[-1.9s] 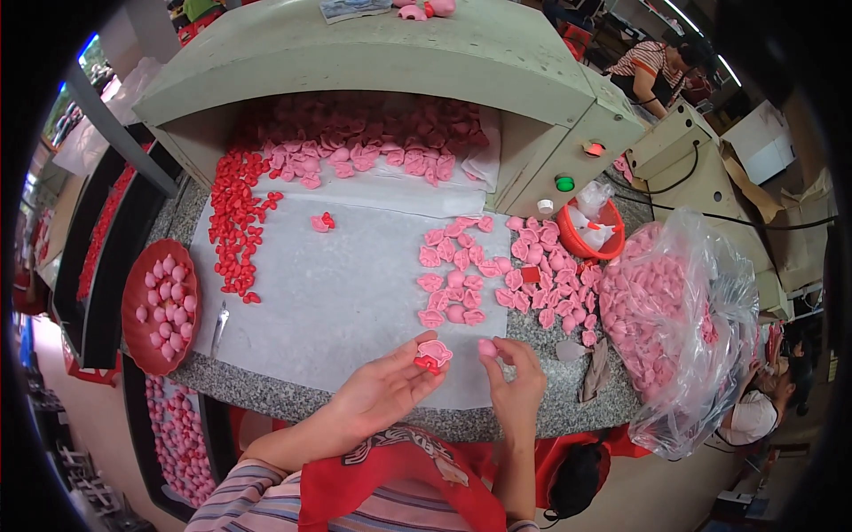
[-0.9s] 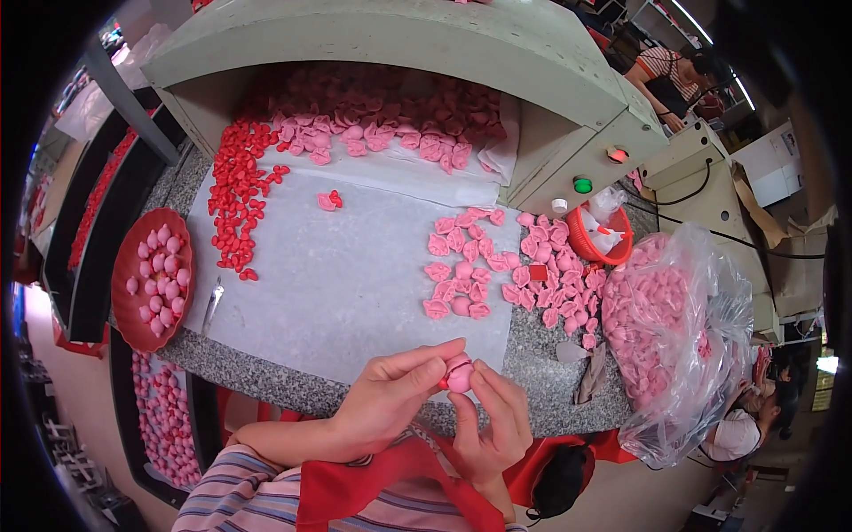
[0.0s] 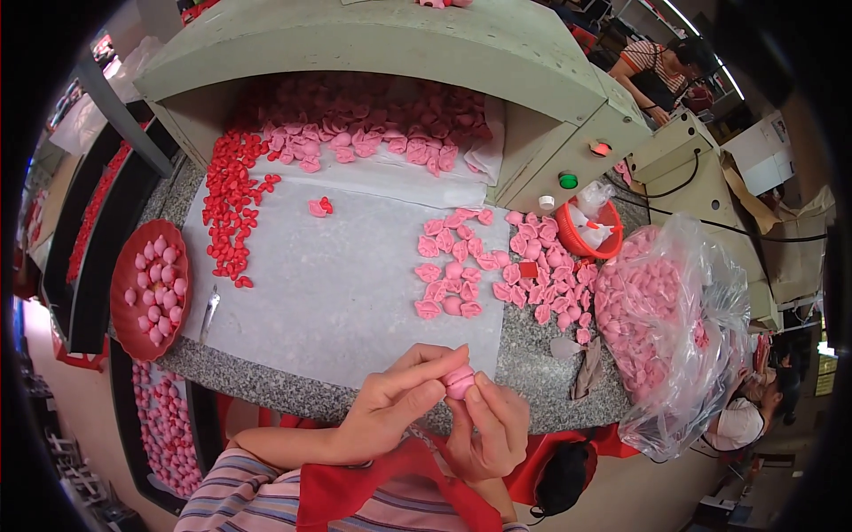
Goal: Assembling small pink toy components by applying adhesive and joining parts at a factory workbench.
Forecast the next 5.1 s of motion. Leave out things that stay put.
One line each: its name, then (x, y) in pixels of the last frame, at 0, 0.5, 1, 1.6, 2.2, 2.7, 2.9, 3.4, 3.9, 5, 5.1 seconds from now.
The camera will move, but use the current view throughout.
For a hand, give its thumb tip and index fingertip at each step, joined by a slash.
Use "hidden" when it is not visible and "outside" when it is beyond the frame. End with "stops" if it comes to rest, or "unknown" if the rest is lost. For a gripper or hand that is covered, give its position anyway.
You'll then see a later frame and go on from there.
pink toy body with red feet: (457, 380) (458, 387) (458, 393) (453, 391) (452, 395) (447, 390) (447, 377) (447, 381) (422, 359) (428, 370) (427, 356)
left hand: (436, 390)/(462, 355) (450, 411)/(466, 362) (453, 412)/(469, 374) (447, 414)/(465, 386) (440, 408)/(463, 388) (435, 401)/(456, 381) (430, 383)/(450, 362) (446, 398)/(454, 359) (424, 382)/(424, 335) (431, 389)/(445, 350) (434, 385)/(445, 340)
right hand: (454, 393)/(472, 385) (460, 402)/(473, 395) (455, 402)/(468, 402) (447, 402)/(463, 404) (442, 412)/(467, 380) (440, 406)/(464, 380) (437, 392)/(464, 369) (457, 389)/(468, 368) (429, 377)/(447, 346) (437, 378)/(452, 358) (436, 374)/(455, 351)

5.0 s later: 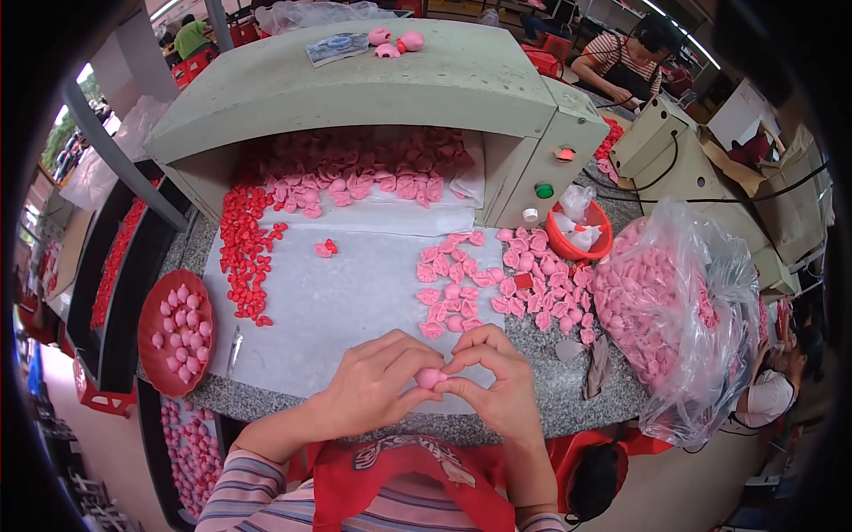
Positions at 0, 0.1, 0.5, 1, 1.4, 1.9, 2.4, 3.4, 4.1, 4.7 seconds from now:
pink toy body with red feet: (430, 379) (428, 366) (434, 367) (422, 377) (423, 380) (426, 381) (422, 384) (421, 357) (418, 358) (428, 362)
left hand: (435, 396)/(441, 358) (438, 393)/(441, 351) (411, 364)/(439, 345) (411, 391)/(435, 362) (415, 391)/(430, 373) (414, 392)/(428, 370) (415, 402)/(420, 376) (386, 342)/(433, 343) (395, 356)/(427, 349) (409, 370)/(434, 351)
right hand: (440, 387)/(451, 367) (438, 382)/(452, 360) (426, 386)/(455, 370) (423, 393)/(442, 380) (422, 397)/(442, 384) (423, 402)/(455, 372) (407, 408)/(436, 364) (410, 382)/(440, 365) (427, 376)/(441, 371) (428, 379)/(446, 374)

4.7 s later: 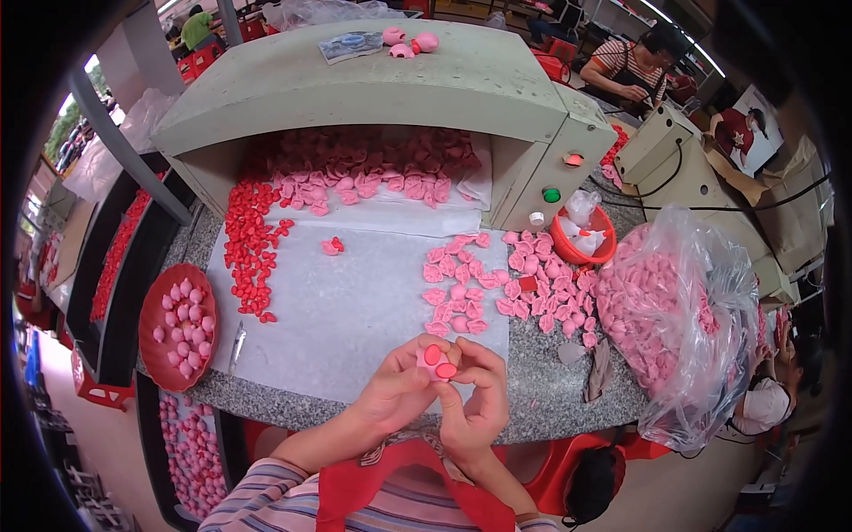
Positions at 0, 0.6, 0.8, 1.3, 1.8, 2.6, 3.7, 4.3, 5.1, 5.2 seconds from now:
pink toy body with red feet: (435, 362) (439, 369) (437, 375) (421, 378) (333, 332) hidden hidden hidden hidden hidden
small translucent glue bottle: (571, 352) (571, 352) (571, 352) (571, 352) (571, 352) (546, 357) (488, 404) (438, 387) (439, 340) (445, 339)
gray-brown rag: (598, 370) (598, 370) (598, 370) (598, 370) (598, 370) (598, 370) (568, 362) (519, 364) stops
left hand: (418, 369)/(442, 351) (447, 394)/(450, 342) (443, 392)/(438, 354) (417, 384)/(414, 362) (339, 342)/(328, 319) (532, 368)/(540, 345) (501, 389)/(497, 408) (446, 366)/(455, 367) (433, 318)/(441, 323) (439, 319)/(445, 324)
right hand: (434, 379)/(453, 374) (450, 387)/(461, 366) (455, 392)/(462, 367) (425, 388)/(431, 366) (435, 360)/(429, 348) (543, 364)/(557, 357) (562, 370)/(564, 363) (607, 292)/(603, 285) (592, 294)/(589, 288) (580, 296)/(580, 280)

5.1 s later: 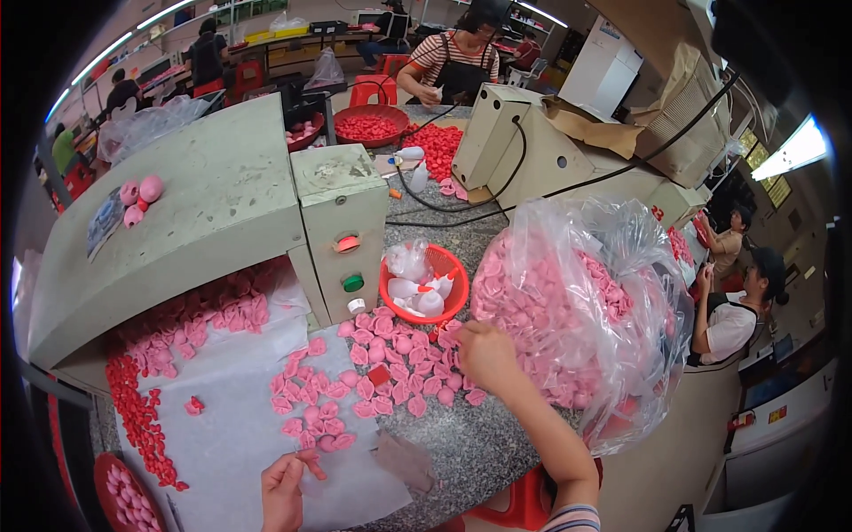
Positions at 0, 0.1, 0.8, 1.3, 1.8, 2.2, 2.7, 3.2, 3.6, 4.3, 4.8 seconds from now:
small translucent glue bottle: (309, 479) (317, 473) (313, 439) (313, 441) (306, 433) (304, 432) (290, 438) (222, 435) (221, 446) (219, 467) (219, 467)
gray-brown rag: (405, 460) (405, 460) (405, 460) (405, 460) (405, 460) (405, 460) (405, 460) (398, 463) (400, 419) (392, 443) (392, 443)
orange basket of glue bottles: (423, 283) (423, 283) (437, 309) (452, 270) (437, 249) (444, 254) stops
metal tweezers: (173, 512) (173, 512) (173, 512) (173, 512) (173, 512) (173, 512) (173, 512) (173, 512) (173, 512) (173, 512) (190, 513)
pile of loose pink toy shells: (406, 366) (406, 366) (406, 366) (406, 366) (406, 366) (362, 373) (361, 386) (340, 386) stops
red lighter: hidden hidden hidden (434, 349) (434, 349) (434, 349) (430, 340) (433, 332) stops
left hand: (296, 458)/(311, 452) (302, 455)/(317, 451) (293, 436)/(306, 438) (292, 442)/(306, 439) (294, 441)/(309, 436) (291, 434)/(306, 430) (265, 431)/(282, 422) (199, 432)/(205, 415) (221, 437)/(220, 426) (197, 491)/(180, 481) (202, 512)/(192, 509)
right hand: (467, 343)/(462, 336) (454, 350)/(448, 333) (456, 358)/(453, 349) (473, 315)/(470, 305) (446, 295)/(444, 278) (324, 397)/(342, 343) (406, 376)/(430, 348) (416, 435)/(422, 398) (439, 389)/(451, 355) (530, 400)/(555, 378) (302, 530)/(285, 516)

